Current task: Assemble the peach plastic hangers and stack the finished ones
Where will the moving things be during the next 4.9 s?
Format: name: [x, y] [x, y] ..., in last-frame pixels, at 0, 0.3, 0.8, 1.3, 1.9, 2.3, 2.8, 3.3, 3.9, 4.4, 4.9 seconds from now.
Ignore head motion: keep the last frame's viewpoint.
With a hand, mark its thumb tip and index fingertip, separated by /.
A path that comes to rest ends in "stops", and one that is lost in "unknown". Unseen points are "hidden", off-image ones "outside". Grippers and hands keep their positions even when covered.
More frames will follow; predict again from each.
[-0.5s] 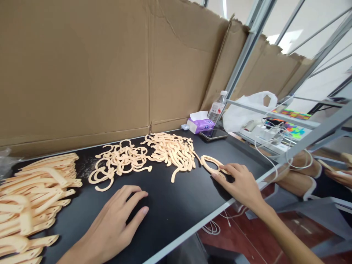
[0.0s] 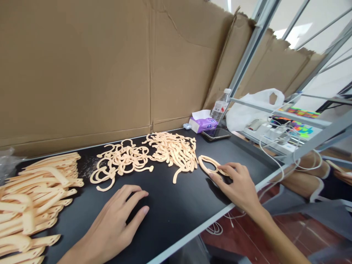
assembled peach folding hanger: [212, 166] [214, 169] [218, 171] stops
peach plastic hanger arm: outside outside outside outside outside [117, 229] [155, 185] [151, 193] [147, 198] [148, 186] [143, 189]
peach plastic hanger hook: hidden hidden hidden hidden hidden hidden hidden hidden [137, 191] [120, 161] [120, 162]
left hand: [144, 208]/[149, 196] [125, 189]/[130, 180] [116, 185]/[118, 184] [121, 190]/[125, 186] outside/[58, 260] [147, 245]/[152, 213] [148, 183]/[156, 179] [139, 186]/[146, 190] [136, 191]/[138, 192] [127, 165]/[124, 163] [129, 162]/[123, 166]
right hand: [212, 173]/[217, 170] [213, 171]/[216, 167] [147, 174]/[149, 173] [150, 177]/[149, 180] [150, 181]/[149, 183] [151, 180]/[148, 182] [155, 166]/[152, 170] [147, 194]/[154, 195] [146, 205]/[149, 198] [150, 185]/[150, 188] [144, 190]/[135, 184]

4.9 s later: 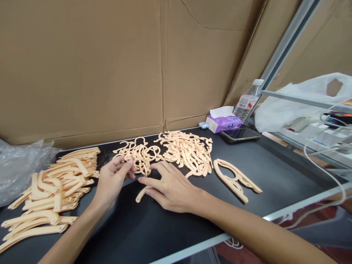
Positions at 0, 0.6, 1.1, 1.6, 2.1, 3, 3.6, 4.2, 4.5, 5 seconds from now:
peach plastic hanger arm: [146, 189] [147, 188] [152, 185] [154, 182] [147, 191] [165, 186] [166, 159] [166, 175] stops
peach plastic hanger hook: [128, 159] [139, 163] [140, 160] [131, 160] [134, 158] [128, 174] [127, 178] [132, 188] [135, 193] [134, 200]
left hand: [136, 160]/[131, 163] [136, 168]/[139, 163] [133, 167]/[136, 163] [131, 162]/[131, 155] [133, 159]/[133, 155] [139, 179]/[136, 179] [137, 180]/[138, 182] [140, 189]/[143, 192] [140, 191]/[145, 194] [141, 196]/[145, 198]
right hand: [149, 189]/[141, 182] [148, 185]/[146, 164] [148, 187]/[146, 163] [157, 174]/[155, 154] [147, 195]/[145, 193] [155, 175]/[150, 170] [153, 175]/[153, 165] [154, 185]/[152, 184] [156, 185]/[152, 185] [157, 188]/[153, 188]

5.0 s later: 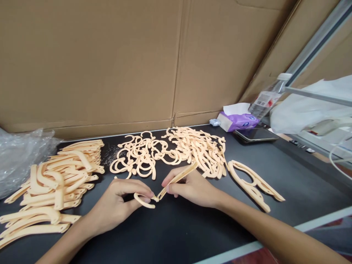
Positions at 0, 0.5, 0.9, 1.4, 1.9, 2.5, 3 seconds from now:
peach plastic hanger hook: [143, 202] [146, 202] [147, 199] [147, 194] [149, 192] [148, 184] [141, 180]
left hand: [150, 198]/[155, 200] [154, 203]/[156, 205] [152, 201]/[156, 204] [153, 199]/[156, 201] [153, 197]/[156, 200] [150, 192]/[152, 195] [150, 190]/[148, 193]
right hand: [168, 190]/[164, 189] [169, 196]/[164, 196] [168, 198]/[163, 198] [167, 197]/[163, 197] [165, 197]/[161, 196] [162, 195]/[158, 196] [162, 190]/[158, 191]

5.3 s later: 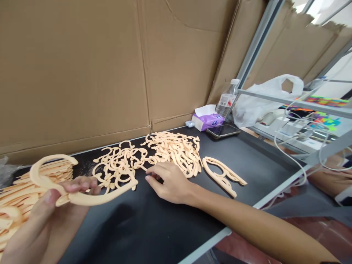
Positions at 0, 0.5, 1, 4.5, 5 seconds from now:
peach plastic hanger hook: hidden [60, 171] [69, 175] hidden hidden

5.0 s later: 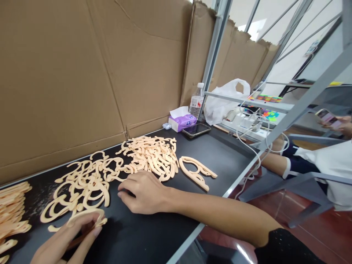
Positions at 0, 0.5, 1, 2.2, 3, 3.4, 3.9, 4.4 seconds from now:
peach plastic hanger hook: hidden hidden [83, 207] [37, 194] [30, 197] outside outside [44, 197]
peach plastic hanger arm: hidden hidden hidden hidden hidden outside outside [64, 255]
right hand: [120, 193]/[119, 191] [120, 193]/[120, 193] [113, 215]/[120, 206] [133, 175]/[131, 177] [148, 161]/[142, 164] [134, 184]/[127, 190] outside outside/[81, 249]

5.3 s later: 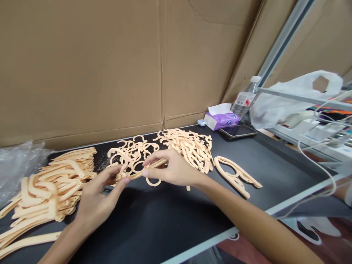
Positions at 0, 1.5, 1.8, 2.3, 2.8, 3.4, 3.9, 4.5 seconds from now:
peach plastic hanger hook: [118, 172] [120, 188] [122, 189] [138, 183] [131, 177] [127, 180] [130, 179] [136, 181]
peach plastic hanger arm: [147, 169] [161, 163] [162, 165] [162, 166] [162, 161] [162, 161] [162, 164] [157, 163]
left hand: [127, 178]/[123, 169] [133, 185]/[140, 180] [133, 188]/[143, 181] [131, 189]/[144, 178] [131, 186]/[137, 182] [132, 188]/[139, 186] [133, 187]/[138, 184] [132, 185]/[134, 183]
right hand: [144, 174]/[143, 168] [149, 172]/[144, 174] [150, 174]/[145, 178] [152, 172]/[144, 178] [150, 172]/[145, 174] [151, 175]/[146, 176] [152, 176]/[145, 178] [147, 178]/[148, 184]

